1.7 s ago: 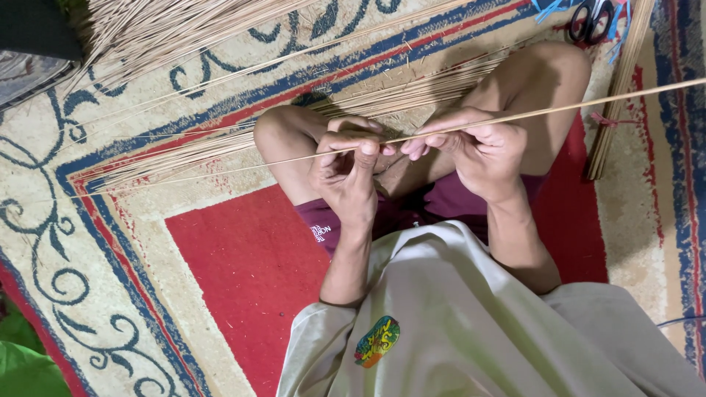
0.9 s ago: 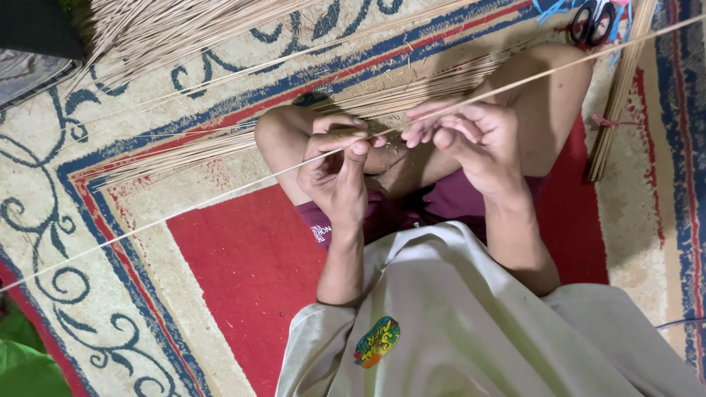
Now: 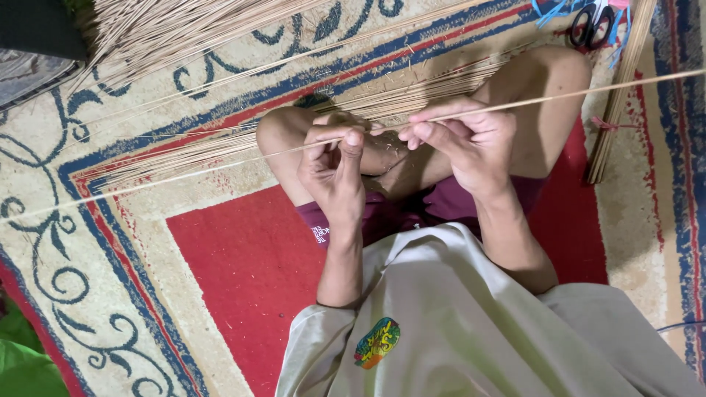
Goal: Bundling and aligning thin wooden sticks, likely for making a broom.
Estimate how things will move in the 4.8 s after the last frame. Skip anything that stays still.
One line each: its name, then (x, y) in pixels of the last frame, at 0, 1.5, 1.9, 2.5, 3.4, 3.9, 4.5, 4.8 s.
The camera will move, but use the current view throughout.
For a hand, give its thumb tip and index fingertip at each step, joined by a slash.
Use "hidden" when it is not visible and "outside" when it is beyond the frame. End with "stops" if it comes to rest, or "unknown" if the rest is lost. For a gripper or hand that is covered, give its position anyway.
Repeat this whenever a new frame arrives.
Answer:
long thin wooden stick: (375, 131) (374, 131) (379, 136) (350, 164) (374, 131) (389, 130) (400, 129) (398, 134)
left hand: (356, 126)/(358, 130) (366, 127)/(361, 129) (373, 138)/(373, 136) (370, 155)/(379, 161) (351, 137)/(352, 137) (373, 133)/(384, 142) (407, 129)/(416, 122) (392, 138)/(403, 152)
right hand: (417, 126)/(412, 118) (428, 133)/(414, 106) (429, 119)/(420, 119) (431, 132)/(428, 144) (441, 112)/(406, 105) (451, 113)/(433, 115) (457, 114)/(441, 117) (442, 130)/(433, 130)

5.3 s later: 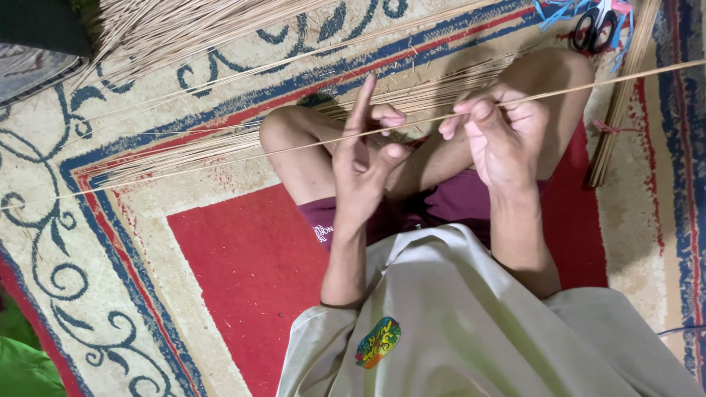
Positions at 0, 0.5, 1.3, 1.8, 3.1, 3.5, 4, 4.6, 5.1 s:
long thin wooden stick: (392, 128) (408, 129) (398, 128) (405, 132) (403, 135) (404, 139) (396, 138) (400, 141) (392, 140)
left hand: (406, 142)/(367, 79) (393, 127)/(401, 123) (378, 123)/(386, 128) (406, 130)/(406, 125) (400, 130)/(402, 132) (394, 134)/(398, 136) (388, 141)/(393, 135) (383, 139)/(388, 141) (360, 131)/(374, 145)
right hand: (479, 108)/(459, 110) (427, 129)/(426, 139) (443, 130)/(430, 120) (448, 127)/(436, 124) (422, 136)/(416, 147) (422, 165)/(416, 129) (442, 156)/(418, 148) (442, 139)/(430, 161) (420, 129)/(423, 151)

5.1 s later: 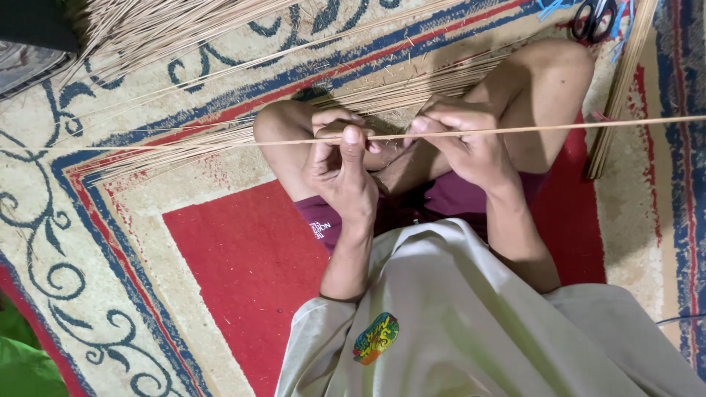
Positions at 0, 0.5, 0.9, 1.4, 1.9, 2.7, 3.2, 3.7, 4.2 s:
long thin wooden stick: (386, 137) (382, 131) (366, 126) (378, 137) (394, 136) (373, 164) (377, 131) (350, 129) (331, 134)
left hand: (353, 129)/(367, 143) (364, 128)/(372, 133) (340, 135)/(352, 127) (388, 139)/(392, 130) (375, 135)/(382, 135) (401, 158)/(412, 156) (367, 129)/(376, 129) (363, 123)/(367, 122) (365, 125)/(367, 125)
right hand: (414, 126)/(417, 148) (443, 114)/(419, 119) (444, 120)/(429, 128) (436, 124)/(420, 124) (415, 142)/(409, 132) (477, 99)/(464, 101) (437, 122)/(423, 110) (419, 121)/(403, 119) (428, 122)/(419, 125)

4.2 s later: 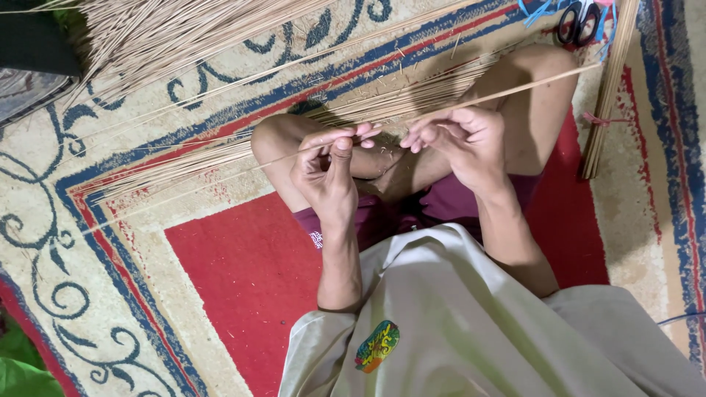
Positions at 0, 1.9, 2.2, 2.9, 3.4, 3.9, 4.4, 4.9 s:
long thin wooden stick: (325, 144) (289, 52) (283, 69) (272, 70) (274, 70) (271, 72) hidden hidden
long thin wooden stick: hidden hidden hidden hidden hidden hidden (366, 29) (336, 65)
left hand: (356, 134)/(359, 134) (282, 42)/(292, 48) (302, 57)/(303, 73) (306, 63)/(303, 47) (309, 58)/(308, 52) (315, 56)/(307, 48) (316, 66)/(313, 67) (256, 91)/(286, 101)

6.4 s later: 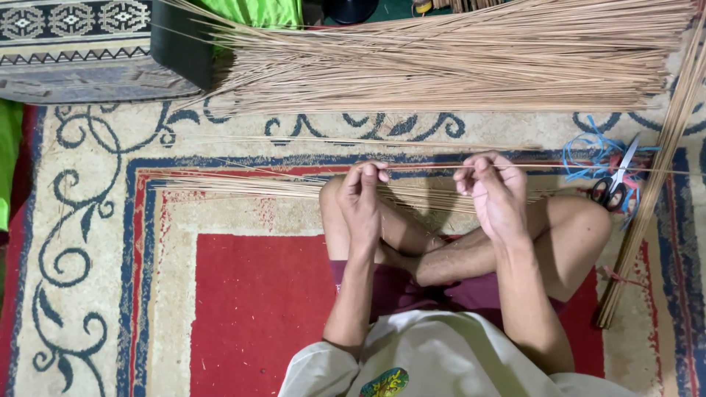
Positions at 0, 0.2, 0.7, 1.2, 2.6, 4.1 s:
left hand: (367, 162)/(381, 164) (372, 160)/(386, 158) (399, 162)/(411, 161) (409, 163)/(430, 163) (414, 160)/(434, 167) (408, 167)/(428, 177)
right hand: (484, 155)/(471, 157) (485, 151)/(471, 156) (464, 160)/(444, 162) (469, 160)/(460, 136) (484, 166)/(479, 151) (494, 170)/(489, 147)

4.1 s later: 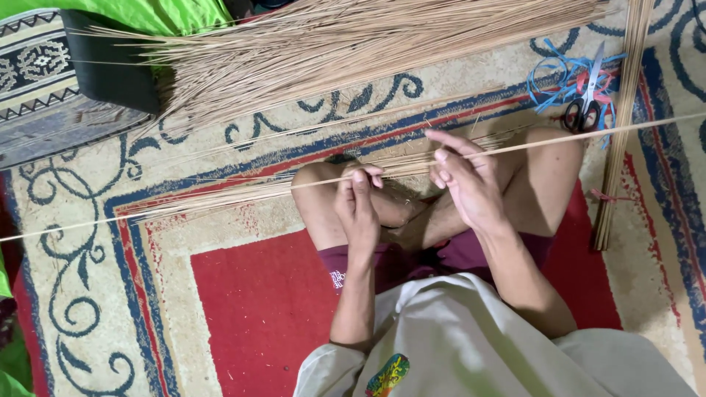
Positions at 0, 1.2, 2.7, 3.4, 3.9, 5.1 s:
long thin wooden stick: (381, 171) (341, 183) (246, 174) (316, 134) (315, 149) hidden
left hand: (353, 171)/(375, 176) (364, 171)/(382, 176) (354, 155)/(371, 154) (327, 130)/(333, 142) (332, 133)/(337, 146) (354, 147)/(377, 145)
right hand: (443, 153)/(434, 130) (463, 141)/(447, 136) (450, 145)/(447, 143) (485, 93)/(526, 61) (466, 82)/(463, 82) (431, 119)/(424, 118)

